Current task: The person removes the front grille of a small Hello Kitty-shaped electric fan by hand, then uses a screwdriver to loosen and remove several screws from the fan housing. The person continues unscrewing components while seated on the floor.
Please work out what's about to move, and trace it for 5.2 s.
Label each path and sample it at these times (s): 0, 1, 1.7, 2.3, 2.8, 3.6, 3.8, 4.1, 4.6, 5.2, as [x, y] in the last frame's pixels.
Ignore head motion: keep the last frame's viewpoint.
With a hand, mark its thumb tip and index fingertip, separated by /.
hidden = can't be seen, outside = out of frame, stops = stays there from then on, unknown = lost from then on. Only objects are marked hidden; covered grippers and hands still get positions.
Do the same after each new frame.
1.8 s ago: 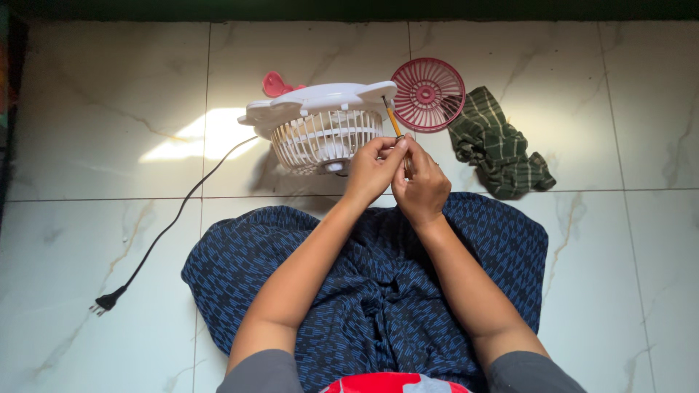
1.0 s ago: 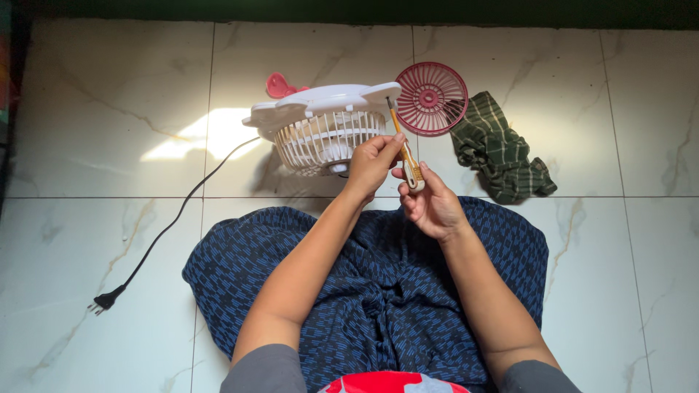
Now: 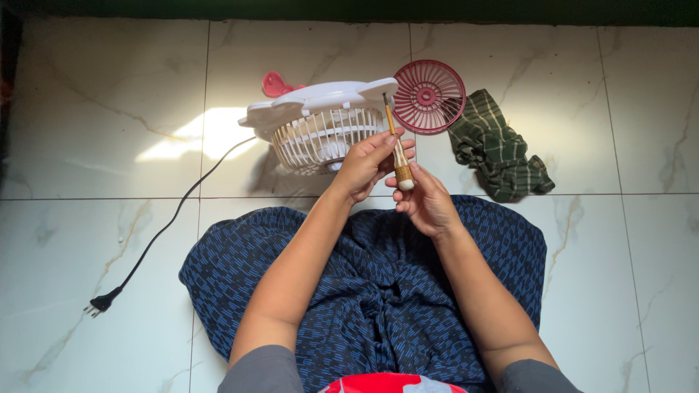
right hand: [417, 162]/[397, 165] [407, 163]/[410, 162] [410, 164]/[407, 161] [420, 158]/[405, 159] [398, 167]/[407, 160] [408, 166]/[407, 161] [410, 165]/[398, 164] [388, 172]/[411, 162] [416, 161]/[404, 159] [425, 159]/[412, 159]

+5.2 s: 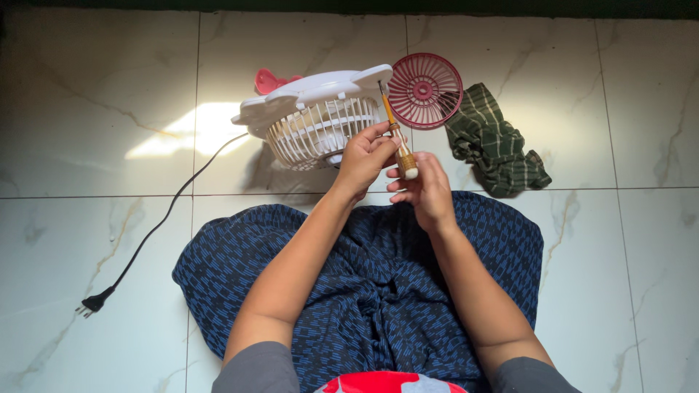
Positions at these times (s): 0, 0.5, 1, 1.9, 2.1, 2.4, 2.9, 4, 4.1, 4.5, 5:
yellow screwdriver: [395, 131] [393, 128] [393, 129] [394, 128] [393, 127] [394, 131] [392, 129] [398, 136] [394, 139] [324, 103] [319, 116]
left hand: [396, 139]/[394, 122] [393, 137]/[392, 126] [389, 139]/[397, 126] [401, 140]/[405, 136] [395, 139]/[400, 132] [391, 141]/[401, 132] [389, 137]/[393, 123] [390, 136]/[398, 122] [391, 134]/[396, 123] [334, 102]/[341, 101] [327, 112]/[317, 81]
right hand: [422, 155]/[409, 155] [389, 167]/[414, 155] [410, 158]/[411, 155] [394, 166]/[413, 155] [405, 160]/[414, 150] [408, 158]/[408, 155] [418, 155]/[404, 158] [402, 166]/[397, 157] [394, 172]/[394, 158] [398, 117]/[400, 113] [380, 91]/[387, 83]

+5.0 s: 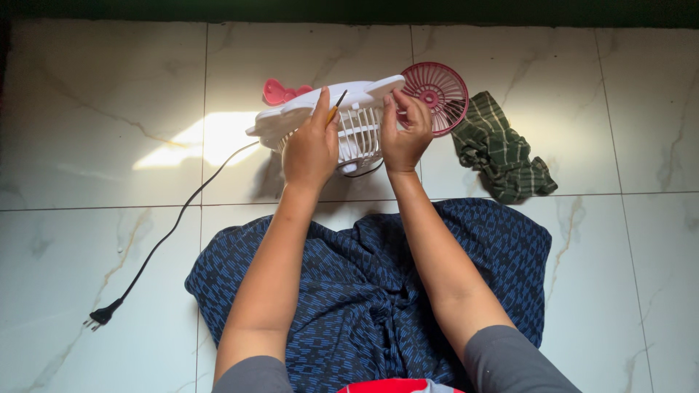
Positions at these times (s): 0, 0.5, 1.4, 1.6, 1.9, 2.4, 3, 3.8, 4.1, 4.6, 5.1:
yellow screwdriver: [327, 123] [326, 124] [404, 142] [403, 139] [401, 136] [400, 137] [399, 134] [392, 136] stops
left hand: [335, 119]/[326, 89] [334, 118]/[328, 88] [405, 127]/[404, 118] [401, 122]/[398, 115] [398, 120]/[396, 114] [397, 120]/[395, 113] [394, 117]/[393, 111] [387, 117]/[393, 110] [392, 117]/[395, 110] [386, 117]/[393, 109] [384, 119]/[392, 110]
right hand: [388, 99]/[395, 92] [393, 95]/[396, 96] [415, 168]/[412, 166] [411, 163]/[411, 161] [410, 161]/[410, 159] [411, 160]/[409, 158] [413, 157]/[408, 157] [408, 168]/[405, 159] [390, 178]/[410, 166] [407, 170]/[401, 168] [413, 167]/[394, 171]

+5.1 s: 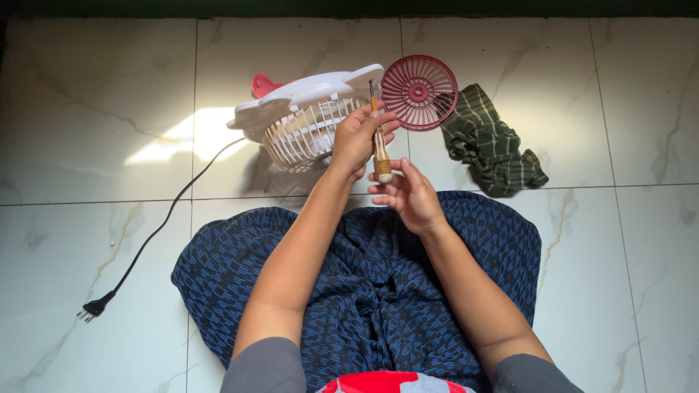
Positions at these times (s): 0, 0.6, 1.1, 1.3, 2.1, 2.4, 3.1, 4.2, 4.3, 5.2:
yellow screwdriver: [379, 131] [380, 131] [381, 130] [380, 131] [382, 131] [385, 132] [391, 141] [423, 135] [426, 137] [292, 178]
white Hello Kitty electric fan: [312, 118] [312, 118] [312, 118] [312, 118] [312, 118] [312, 118] [312, 118] [324, 137] [327, 139] [307, 125]
left hand: [375, 113]/[383, 104] [376, 115]/[384, 106] [382, 115]/[385, 107] [377, 116]/[384, 106] [366, 86]/[374, 84] [368, 84]/[377, 85] [373, 95]/[379, 94] [377, 119]/[391, 93] [380, 122]/[395, 99] [192, 115]/[175, 95]
right hand: [403, 161]/[385, 165] [402, 162]/[392, 161] [387, 169]/[396, 161] [394, 162]/[390, 160] [392, 164]/[396, 156] [395, 165]/[399, 155] [405, 170]/[401, 160] [405, 125]/[395, 116] [408, 128]/[398, 121] [284, 196]/[286, 191]

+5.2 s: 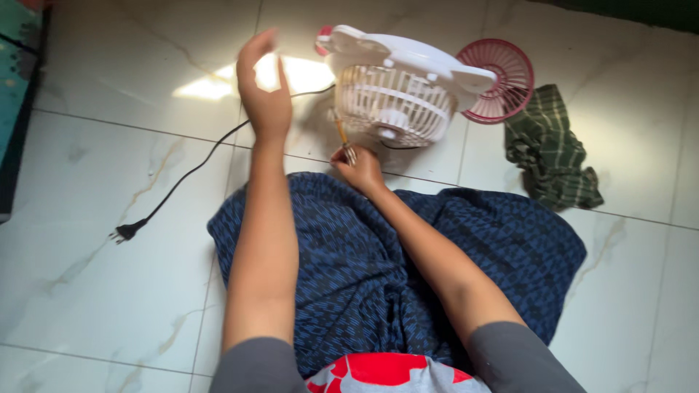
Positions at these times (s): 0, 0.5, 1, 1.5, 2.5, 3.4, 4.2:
yellow screwdriver: [345, 144] [330, 135] [350, 150] [322, 175] [469, 191] [521, 144] [475, 138]
white Hello Kitty electric fan: [398, 90] [398, 90] [398, 90] [398, 90] [409, 95] [426, 101] [436, 111]
left hand: [280, 56]/[270, 31] [270, 80]/[262, 70] [289, 94]/[280, 80] [302, 40]/[285, 16] [431, 83]/[438, 65] [361, 67]/[357, 49] [426, 86]/[424, 52]
right hand: [334, 160]/[337, 156] [327, 152]/[326, 149] [345, 165]/[345, 158] [329, 183]/[325, 174] [472, 193]/[465, 195] [526, 161]/[515, 138] [476, 161]/[482, 133]

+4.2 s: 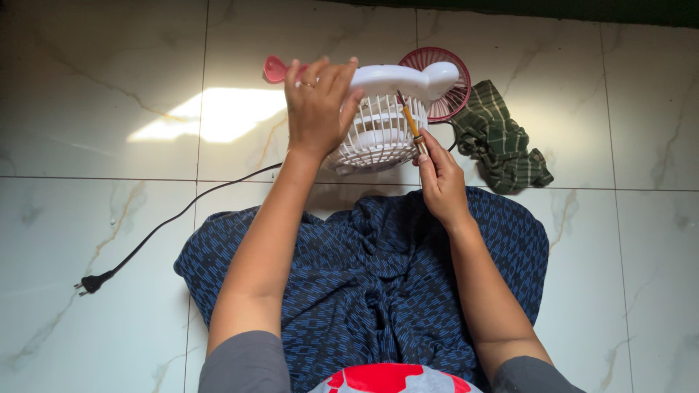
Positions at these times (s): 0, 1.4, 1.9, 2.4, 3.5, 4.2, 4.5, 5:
yellow screwdriver: [417, 135] [399, 119] [399, 117] [388, 119] [394, 117] [394, 116] [393, 119] [398, 112]
white Hello Kitty electric fan: [369, 116] [366, 106] [360, 107] stops
left hand: [361, 92]/[353, 60] [347, 82]/[348, 56] [378, 111]/[395, 96] [387, 109]/[387, 102] [383, 116]/[394, 104] [385, 115]/[393, 102] [381, 113]/[395, 94] [386, 116]/[396, 104]
right hand: [422, 157]/[423, 130] [397, 142]/[399, 120] [396, 143]/[403, 127] [413, 137]/[401, 131] [390, 146]/[396, 130] [417, 137]/[404, 127] [395, 147]/[406, 130] [399, 144]/[404, 118]

